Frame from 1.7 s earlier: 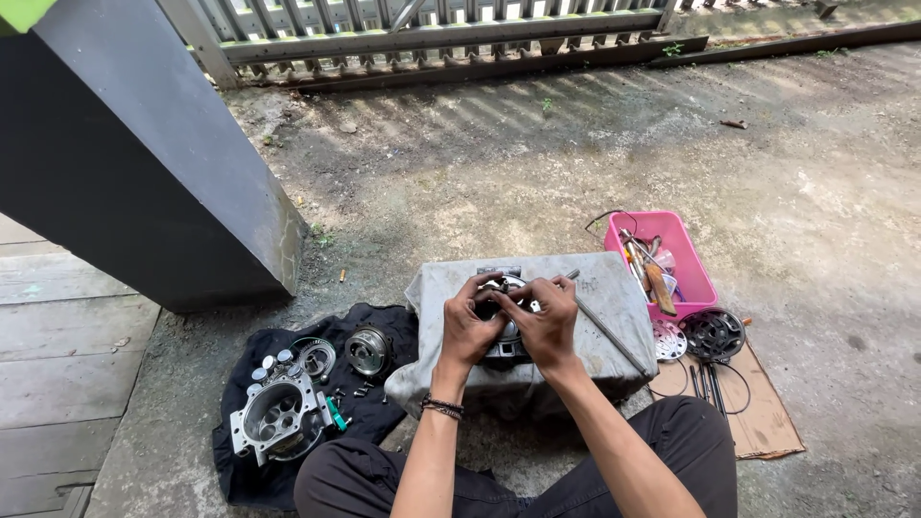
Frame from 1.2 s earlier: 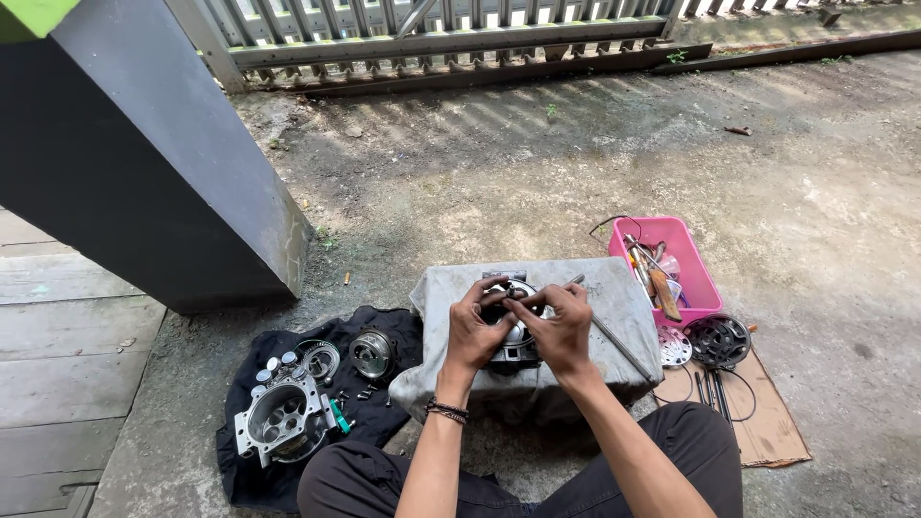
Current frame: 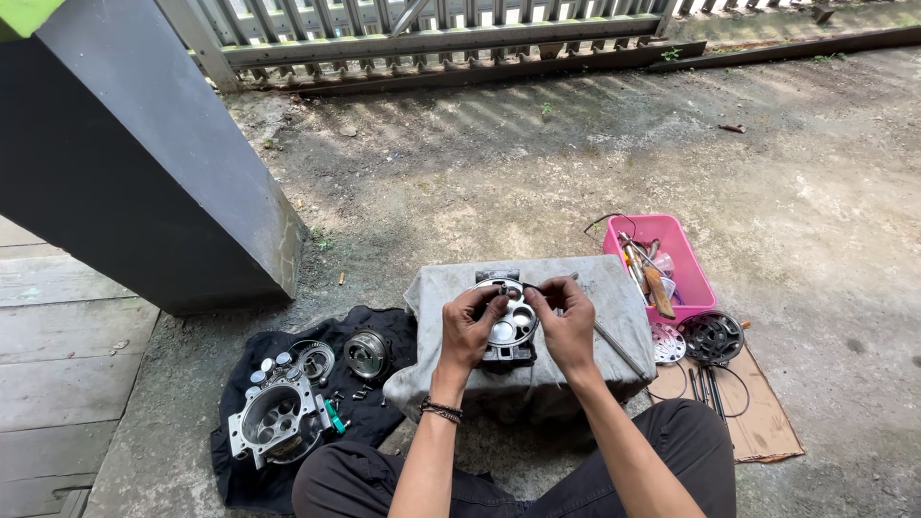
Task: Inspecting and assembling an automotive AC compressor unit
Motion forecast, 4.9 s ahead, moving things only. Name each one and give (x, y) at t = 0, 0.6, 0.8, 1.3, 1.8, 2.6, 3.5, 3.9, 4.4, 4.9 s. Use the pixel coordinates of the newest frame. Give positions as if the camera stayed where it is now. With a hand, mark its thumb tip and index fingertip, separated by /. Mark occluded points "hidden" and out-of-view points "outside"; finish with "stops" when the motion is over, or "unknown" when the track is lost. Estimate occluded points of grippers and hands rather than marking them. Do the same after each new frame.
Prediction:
left hand: (511, 297)/(513, 292) (506, 307)/(510, 284) (498, 311)/(509, 277) (491, 315)/(506, 275) (491, 315)/(506, 277) (514, 326)/(484, 257) (519, 328)/(491, 260) stops
right hand: (523, 291)/(534, 293) (509, 303)/(503, 286) (507, 315)/(506, 290) (523, 301)/(526, 280) (510, 303)/(508, 287) (499, 327)/(509, 288) (469, 333)/(505, 280) (466, 347)/(509, 289) stops

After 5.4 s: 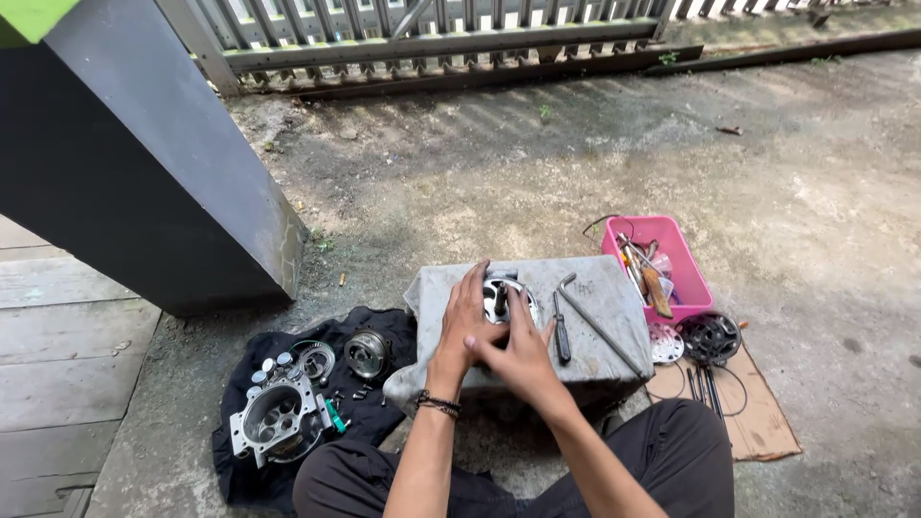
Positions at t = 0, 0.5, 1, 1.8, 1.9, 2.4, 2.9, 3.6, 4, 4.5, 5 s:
right hand: (464, 339)/(504, 284) (463, 328)/(497, 277) (473, 344)/(505, 287) (467, 329)/(503, 279) (467, 336)/(505, 283) (467, 346)/(507, 290) (468, 332)/(504, 281) (468, 338)/(503, 284) (476, 328)/(489, 289) (495, 332)/(505, 287) (484, 326)/(500, 287)

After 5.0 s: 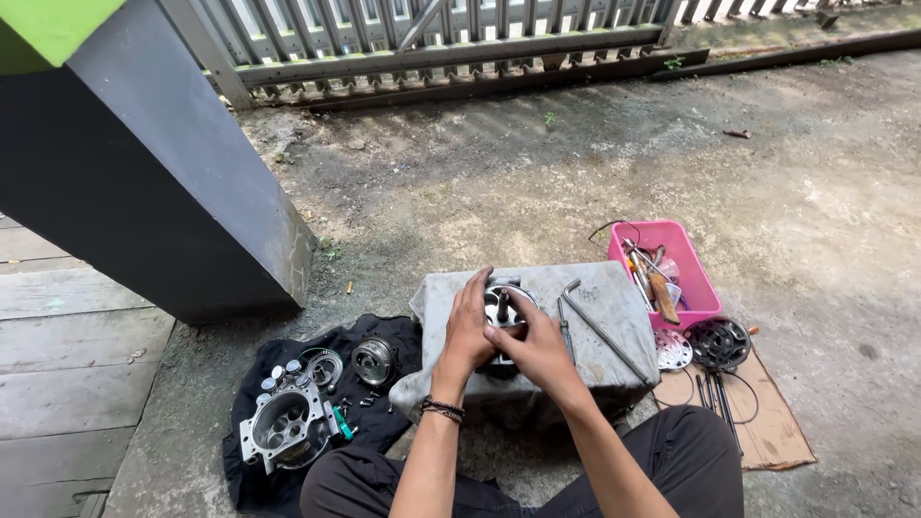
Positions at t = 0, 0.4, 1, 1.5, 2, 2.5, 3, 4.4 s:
left hand: (518, 335)/(493, 268) (518, 334)/(493, 267) (517, 334)/(492, 269) (520, 332)/(494, 268) (526, 331)/(491, 272) (529, 325)/(491, 269) (525, 321)/(490, 270) (416, 391)/(414, 379)
right hand: (486, 332)/(503, 295) (480, 327)/(503, 288) (483, 337)/(506, 292) (480, 340)/(510, 291) (468, 355)/(513, 300) (461, 363)/(508, 304) (463, 358)/(507, 303) (456, 416)/(452, 403)

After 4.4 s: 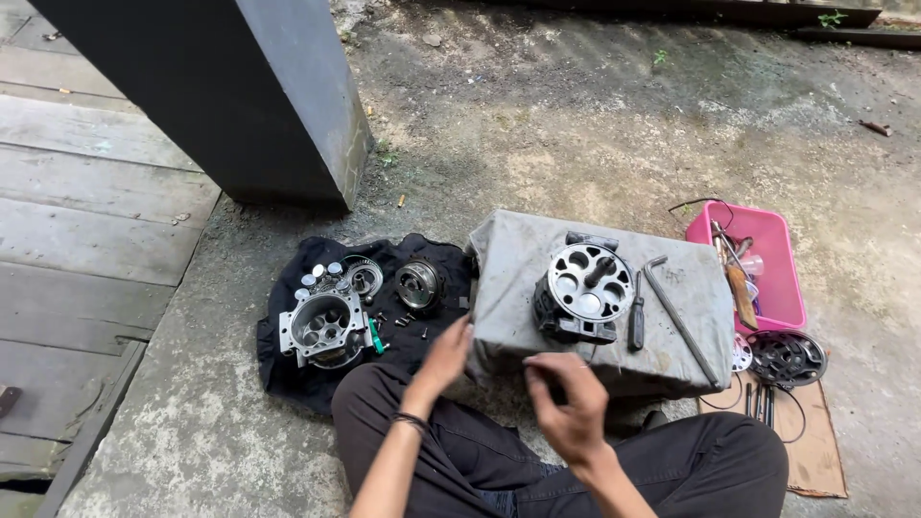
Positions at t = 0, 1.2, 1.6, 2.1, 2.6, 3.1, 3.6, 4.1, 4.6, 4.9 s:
small dark metal part: hidden hidden hidden (443, 289) (609, 316) (617, 262) stops
left hand: (471, 330)/(468, 316) (465, 306)/(466, 303) (467, 307)/(470, 296) (445, 292)/(436, 287) (605, 336)/(621, 311) (630, 274)/(626, 257) (623, 283)/(629, 266) (622, 277)/(626, 272) (627, 273)/(623, 272) (618, 280)/(619, 270)
right hand: (529, 374)/(529, 360) (552, 399)/(548, 378) (575, 418)/(570, 401) (590, 404)/(585, 382) (607, 330)/(595, 317) (622, 301)/(611, 304) (619, 299)/(611, 303) (619, 298)/(611, 300) (618, 298)/(609, 300) (623, 295)/(617, 289)

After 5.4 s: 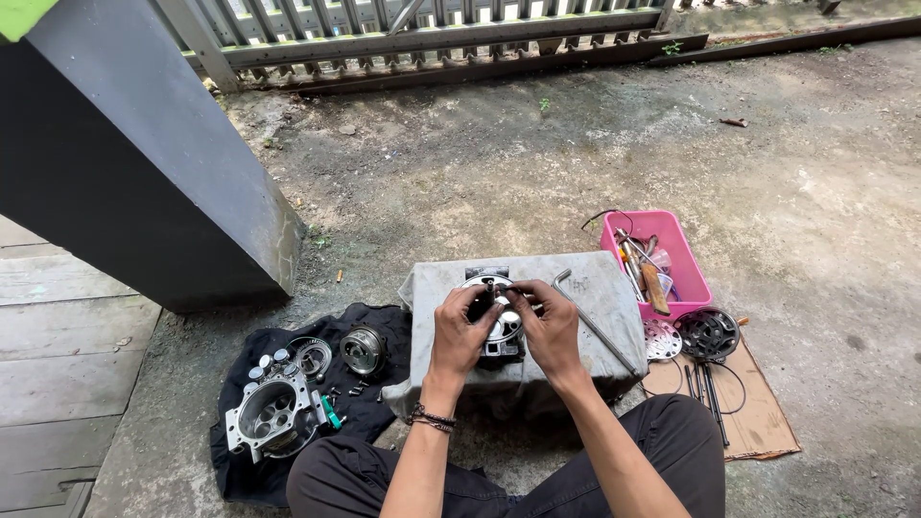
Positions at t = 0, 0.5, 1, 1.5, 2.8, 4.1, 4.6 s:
right hand: (506, 292)/(506, 291) (500, 294)/(496, 298) (495, 294)/(496, 303) (495, 292)/(491, 297) (510, 309)/(501, 318) (502, 295)/(499, 301) (501, 297)/(496, 302)

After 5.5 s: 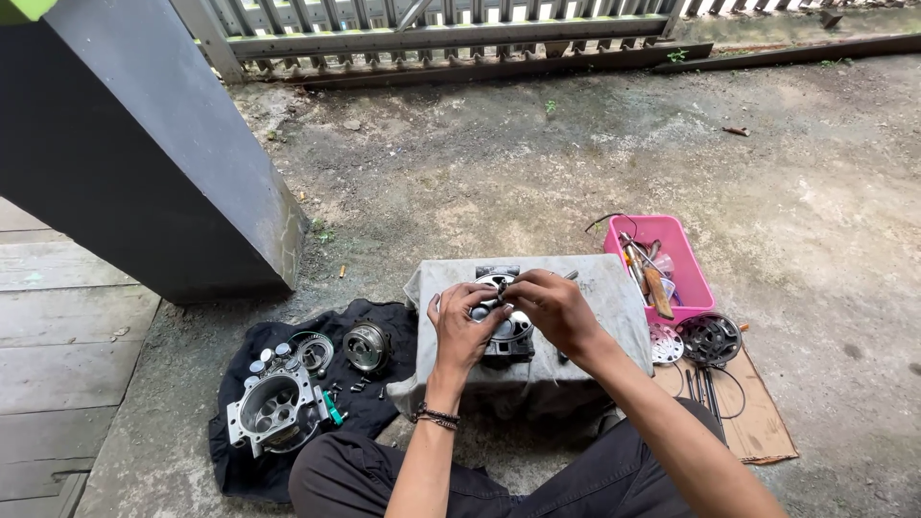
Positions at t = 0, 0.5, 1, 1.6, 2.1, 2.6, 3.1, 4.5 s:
left hand: (516, 309)/(505, 298) (514, 310)/(506, 297) (498, 302)/(507, 297) (494, 305)/(503, 289) (497, 306)/(503, 294) (498, 305)/(502, 294) (497, 306)/(499, 290) (490, 306)/(491, 282)
right hand: (510, 294)/(504, 296) (513, 296)/(509, 297) (514, 300)/(510, 305) (513, 296)/(509, 303) (536, 284)/(536, 279) (515, 301)/(511, 299) (506, 298)/(504, 306) (508, 293)/(504, 305)

